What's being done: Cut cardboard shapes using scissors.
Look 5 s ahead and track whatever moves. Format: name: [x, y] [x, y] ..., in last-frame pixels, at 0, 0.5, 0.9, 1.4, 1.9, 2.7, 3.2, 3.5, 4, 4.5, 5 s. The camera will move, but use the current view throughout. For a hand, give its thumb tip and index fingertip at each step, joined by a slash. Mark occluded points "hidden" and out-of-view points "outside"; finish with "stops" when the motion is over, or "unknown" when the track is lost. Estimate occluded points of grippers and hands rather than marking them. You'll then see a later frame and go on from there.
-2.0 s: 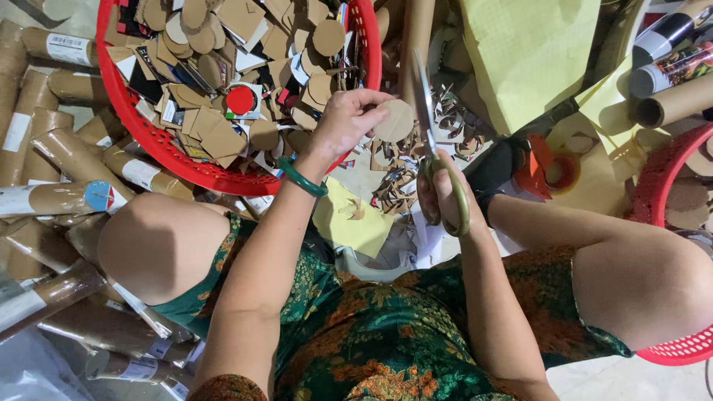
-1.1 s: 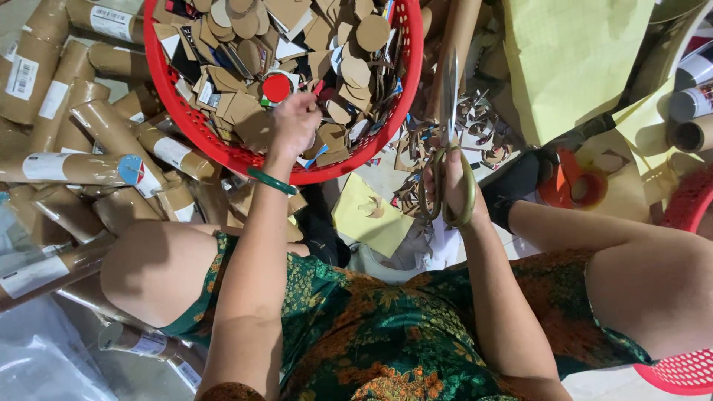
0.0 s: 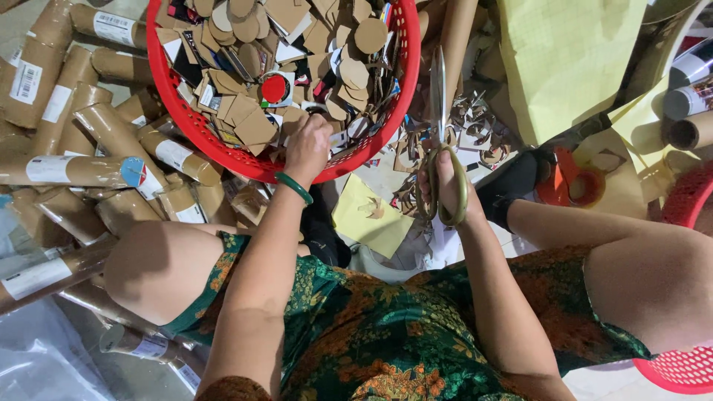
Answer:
large brass-handled scissors: [441, 144] [426, 148] [428, 154] [440, 158] [437, 154] [439, 153] [434, 152] [436, 155] [434, 150] [437, 156] [436, 159]
grey-faced cardboard piece with yellow mark: hidden [375, 92] [394, 103] [392, 95] [402, 100] [399, 101] [396, 109] [393, 99] [400, 97] [403, 109] [391, 102]
left hand: [328, 138]/[329, 135] [377, 91]/[375, 81] [395, 102]/[396, 88] [394, 96]/[399, 76] [402, 101]/[402, 75] [403, 98]/[406, 70] [403, 103]/[403, 85] [392, 81]/[383, 67] [404, 101]/[406, 88] [408, 117]/[414, 95] [396, 105]/[395, 90]
right hand: [443, 151]/[423, 145] [428, 180]/[425, 139] [424, 195]/[430, 139] [440, 192]/[430, 156] [443, 201]/[435, 145] [451, 192]/[422, 148] [451, 197]/[426, 149] [450, 192]/[423, 156] [447, 195]/[423, 141] [454, 195]/[429, 146] [455, 193]/[420, 155]

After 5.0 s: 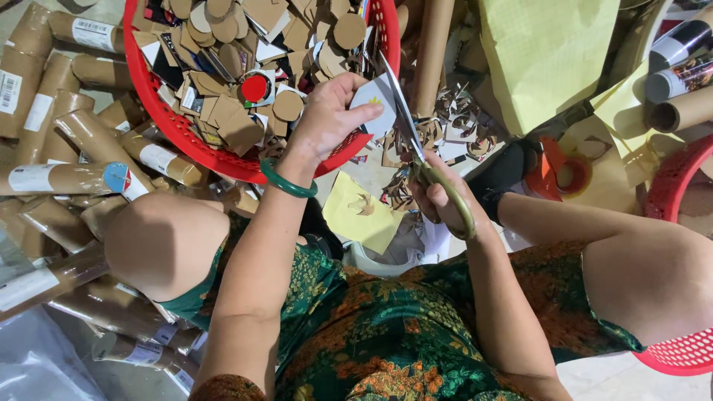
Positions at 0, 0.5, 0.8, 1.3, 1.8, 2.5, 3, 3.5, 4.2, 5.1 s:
large brass-handled scissors: [421, 159] [423, 156] [422, 156] [424, 159] [426, 163] [438, 156] [433, 146] [431, 147] [440, 149] [417, 153]
grey-faced cardboard piece with yellow mark: [374, 106] [388, 109] [386, 110] [390, 124] [383, 113] [398, 101] [312, 67] [274, 62] stops
left hand: [379, 108]/[377, 93] [391, 113]/[395, 104] [388, 112]/[392, 104] [394, 128]/[398, 115] [384, 116]/[385, 98] [380, 93]/[383, 83] [304, 89]/[291, 70] [295, 100]/[293, 102] [338, 114]/[328, 101] [369, 102]/[366, 85]
right hand: [440, 192]/[407, 156] [441, 193]/[418, 142] [437, 198]/[414, 143] [448, 197]/[415, 154] [448, 199]/[416, 156] [449, 174]/[422, 157] [440, 153]/[415, 142] [433, 155]/[412, 146] [439, 156]/[421, 147] [423, 189]/[416, 139]

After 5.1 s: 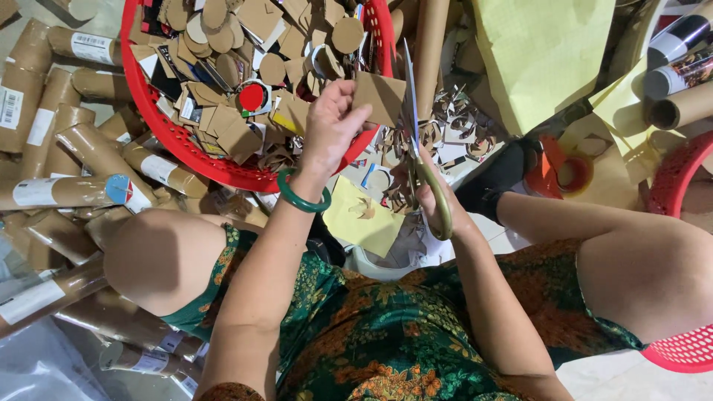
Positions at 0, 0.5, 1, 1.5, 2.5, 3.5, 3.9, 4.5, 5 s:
brown cardboard piece with white back: [380, 99] [385, 102] [380, 95] [392, 102] [379, 102] [384, 114] [377, 111] [387, 103] [384, 105]
left hand: [367, 104]/[364, 87] [375, 105]/[374, 87] [373, 96]/[375, 64] [384, 102]/[380, 72] [378, 97]/[378, 81] [384, 105]/[381, 90] [379, 99]/[368, 74] [387, 105]/[386, 85] [382, 105]/[383, 75]
right hand: [422, 190]/[414, 140] [432, 186]/[408, 147] [431, 189]/[417, 146] [429, 190]/[414, 140] [438, 192]/[411, 157] [433, 198]/[413, 145] [442, 192]/[404, 156] [434, 192]/[406, 153] [440, 204]/[422, 147]

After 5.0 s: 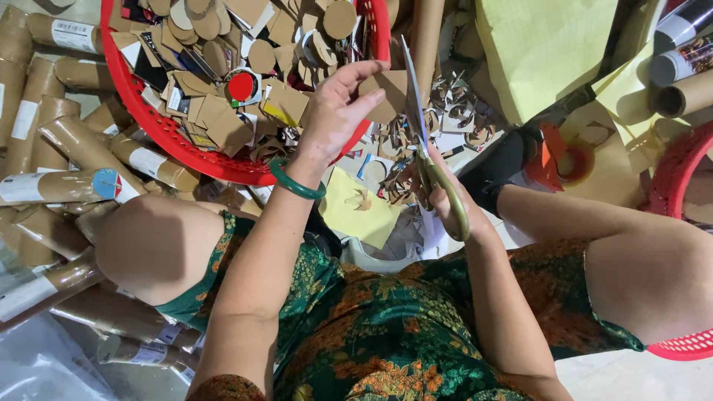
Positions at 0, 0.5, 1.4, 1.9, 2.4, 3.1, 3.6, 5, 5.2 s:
large brass-handled scissors: [427, 155] [429, 154] [435, 153] [441, 143] [436, 143] [412, 155] [421, 158] [425, 156] [426, 154]
brown cardboard piece with white back: [383, 96] [381, 97] [371, 87] [302, 46] [301, 35] stops
creased brown cardboard piece: hidden hidden hidden hidden [299, 105] [367, 89] [371, 90] [382, 104] [386, 103]
left hand: [381, 95]/[382, 64] [379, 91]/[378, 77] [363, 71]/[359, 63] [298, 68]/[289, 55] [306, 120]/[298, 94] [368, 95]/[371, 74] [371, 96]/[373, 78] [375, 101]/[372, 78] [381, 102]/[381, 76]
right hand: [441, 197]/[422, 139] [441, 188]/[415, 150] [441, 175]/[420, 151] [442, 151]/[427, 140] [430, 153]/[420, 140] [426, 202]/[409, 141] [427, 186]/[406, 151] [438, 196]/[421, 143] [442, 191]/[413, 140]

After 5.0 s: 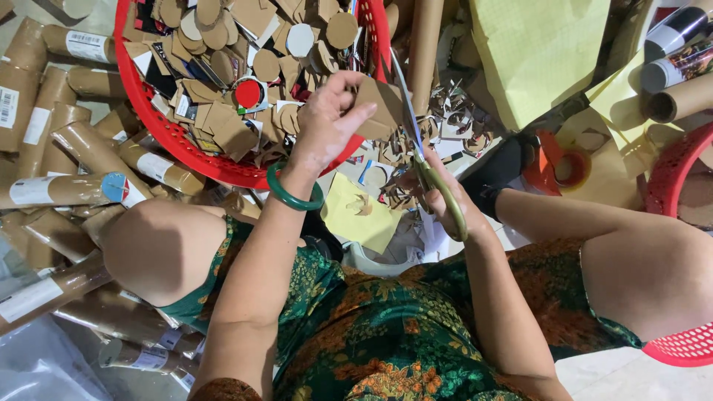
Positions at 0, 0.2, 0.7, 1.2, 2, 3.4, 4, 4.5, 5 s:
creased brown cardboard piece: [378, 108] [382, 107] [381, 118] [371, 121] [373, 115] [366, 105] [371, 115] [377, 119] [388, 110]
left hand: [371, 106]/[368, 83] [377, 106]/[377, 81] [378, 111]/[370, 95] [374, 111]/[373, 93] [385, 113]/[382, 97] [373, 112]/[376, 85] [374, 113]/[380, 101] [381, 119]/[384, 102] [379, 102]/[381, 95]
right hand: [432, 196]/[416, 146] [436, 191]/[409, 143] [436, 199]/[413, 147] [431, 196]/[400, 162] [425, 198]/[417, 151] [429, 202]/[401, 154] [430, 204]/[409, 151] [438, 197]/[401, 160] [431, 179]/[416, 167]

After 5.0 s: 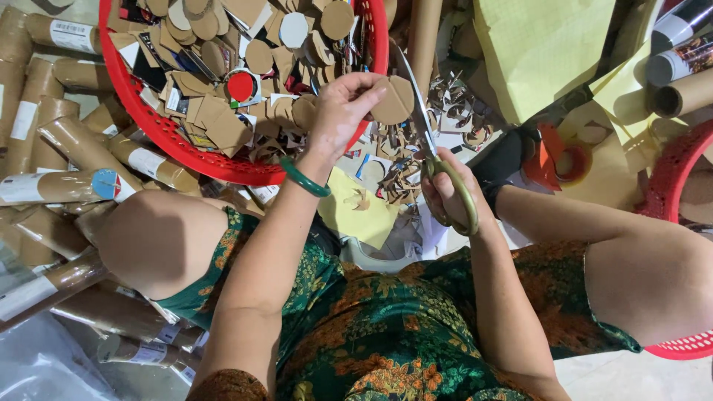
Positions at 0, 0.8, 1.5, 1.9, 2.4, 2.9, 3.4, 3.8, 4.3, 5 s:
large brass-handled scissors: [432, 157] [422, 144] [426, 145] [425, 148] [427, 172] [437, 184] [431, 193] [430, 185] [427, 189] [427, 181]
creased brown cardboard piece: [391, 99] [296, 97] hidden hidden hidden hidden hidden hidden hidden hidden
brown cardboard square: hidden hidden hidden [332, 104] [376, 116] [398, 134] [381, 129] [385, 137] [381, 127] [381, 128]
small red disc: [241, 86] [241, 86] [262, 99] [272, 105] [276, 86] stops
left hand: [382, 90]/[384, 83] [283, 121]/[255, 107] [332, 116]/[303, 82] [318, 88]/[325, 75] [376, 114]/[377, 91] [397, 133]/[400, 109] [388, 128]/[386, 99] [392, 139]/[391, 112] [384, 126]/[379, 100] [385, 124]/[377, 107]
right hand: [434, 171]/[418, 158] [416, 151]/[404, 143] [424, 151]/[410, 144] [428, 176]/[412, 141] [431, 224]/[430, 158] [447, 240]/[426, 170] [429, 227]/[421, 184] [441, 243]/[428, 170] [430, 227]/[416, 176] [445, 224]/[413, 177]

